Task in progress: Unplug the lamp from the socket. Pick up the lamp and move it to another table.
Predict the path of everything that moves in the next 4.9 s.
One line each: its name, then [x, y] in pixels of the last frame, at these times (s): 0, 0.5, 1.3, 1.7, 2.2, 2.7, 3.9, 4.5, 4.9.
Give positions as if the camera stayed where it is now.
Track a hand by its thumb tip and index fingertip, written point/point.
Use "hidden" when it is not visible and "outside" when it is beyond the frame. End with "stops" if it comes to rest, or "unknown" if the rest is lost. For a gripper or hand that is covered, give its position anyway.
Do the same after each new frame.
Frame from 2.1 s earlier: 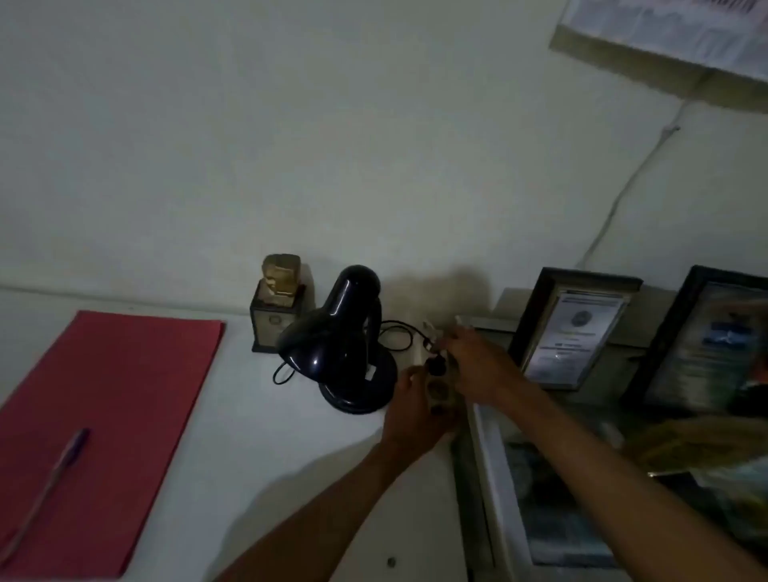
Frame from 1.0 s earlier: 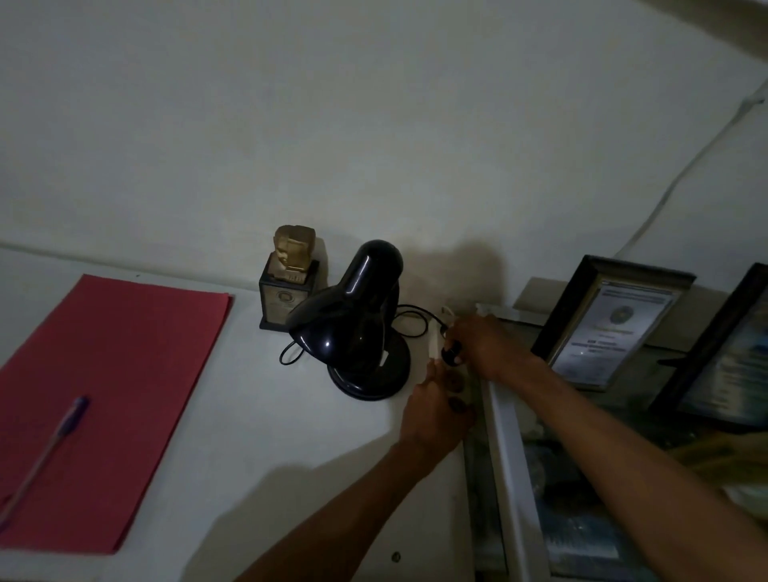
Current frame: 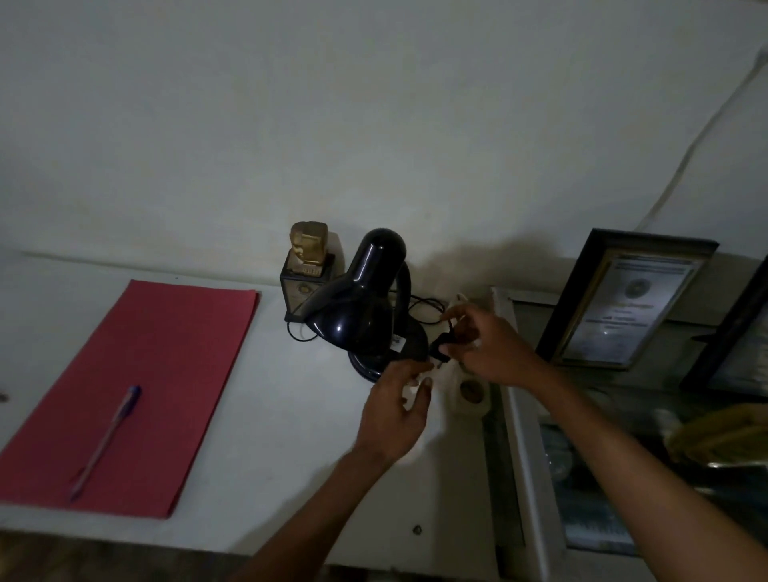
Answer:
black desk lamp: [368, 307] [368, 307] [363, 305] [355, 300] [351, 296] [347, 301] [234, 542] hidden hidden
black lamp plug: [443, 347] [429, 362] [429, 296] [428, 305] [429, 308] [425, 303] outside hidden hidden
left hand: [428, 382]/[431, 365] [424, 373]/[425, 360] [429, 376]/[366, 325] [437, 367]/[366, 324] [435, 362]/[367, 321] [427, 379]/[373, 328] outside unknown
right hand: [440, 350]/[440, 322] [426, 365]/[431, 324] [430, 292]/[431, 292] [428, 306]/[426, 309] [428, 306]/[426, 307] [424, 303]/[424, 302] outside unknown

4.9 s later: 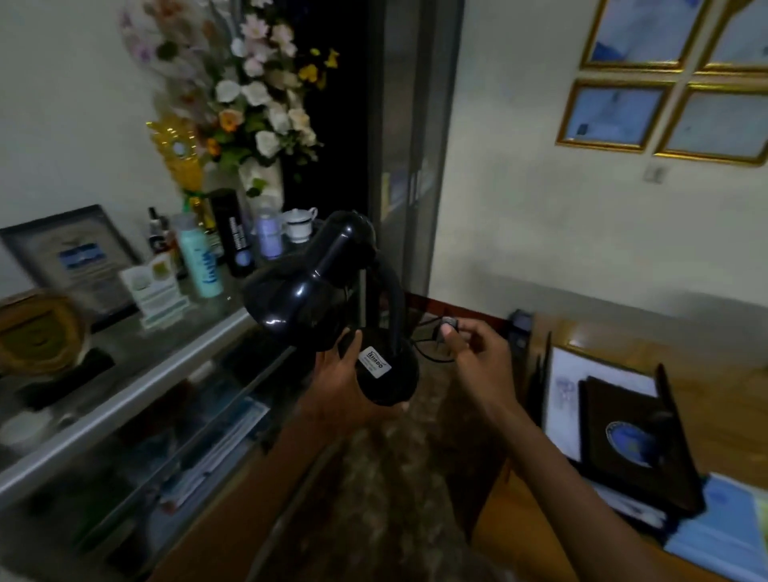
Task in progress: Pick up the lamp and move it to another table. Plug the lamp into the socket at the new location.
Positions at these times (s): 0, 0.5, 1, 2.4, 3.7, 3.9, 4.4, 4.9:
black desk lamp: [332, 307] [413, 228] [477, 205] [750, 205] outside outside outside outside
black lamp plug: [448, 329] [477, 249] [529, 225] outside outside outside outside outside
left hand: [403, 409]/[355, 335] [447, 284]/[427, 248] [495, 244]/[485, 219] [713, 234]/[746, 221] outside outside outside outside
right hand: [448, 326]/[446, 325] [476, 247]/[478, 249] [528, 222]/[530, 228] outside outside outside outside outside

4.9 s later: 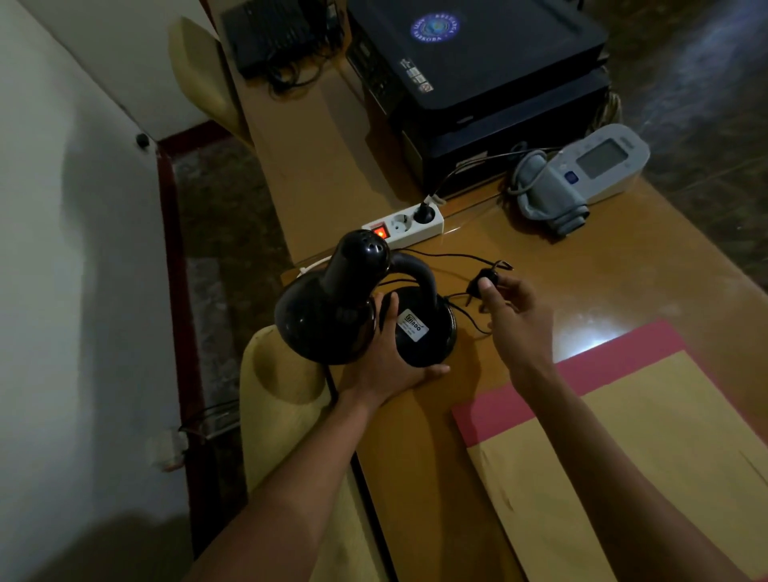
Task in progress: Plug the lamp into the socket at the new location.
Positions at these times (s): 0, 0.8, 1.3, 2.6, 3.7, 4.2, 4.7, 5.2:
black desk lamp: [362, 302] [360, 314] [360, 314] [533, 260] [611, 227] [618, 228] stops
black lamp plug: [481, 283] [534, 306] [396, 139] [364, 225] [384, 265] [338, 271] [383, 204] [398, 213]
left hand: [448, 366]/[390, 293] [540, 288]/[546, 309] [415, 92]/[404, 94] [371, 194]/[372, 186] [387, 242]/[388, 233] [358, 280]/[355, 267] [379, 200]/[388, 188] [402, 206]/[403, 198]
right hand: [484, 280]/[486, 278] [531, 304]/[532, 282] [448, 266]/[464, 266] [514, 323]/[574, 264] [562, 302]/[637, 258] [372, 282]/[372, 229] [395, 181]/[400, 187] [424, 191]/[423, 194]

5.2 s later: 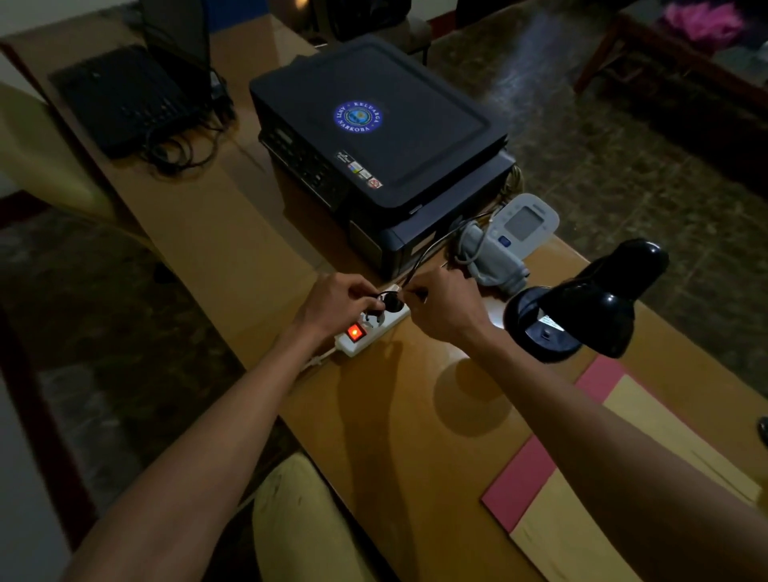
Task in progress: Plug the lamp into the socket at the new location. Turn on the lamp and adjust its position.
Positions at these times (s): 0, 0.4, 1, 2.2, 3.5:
black desk lamp: [584, 305] [584, 305] [584, 305] [580, 282] [588, 281]
black lamp plug: [373, 310] [372, 312] [374, 315] [385, 322] [385, 322]
left hand: [379, 305]/[376, 295] [371, 309]/[373, 296] [377, 319]/[374, 310] [457, 433]/[423, 377] [456, 427]/[425, 385]
right hand: [407, 293]/[403, 293] [411, 299]/[407, 303] [422, 326]/[422, 292] [545, 350]/[558, 308] [564, 351]/[565, 320]

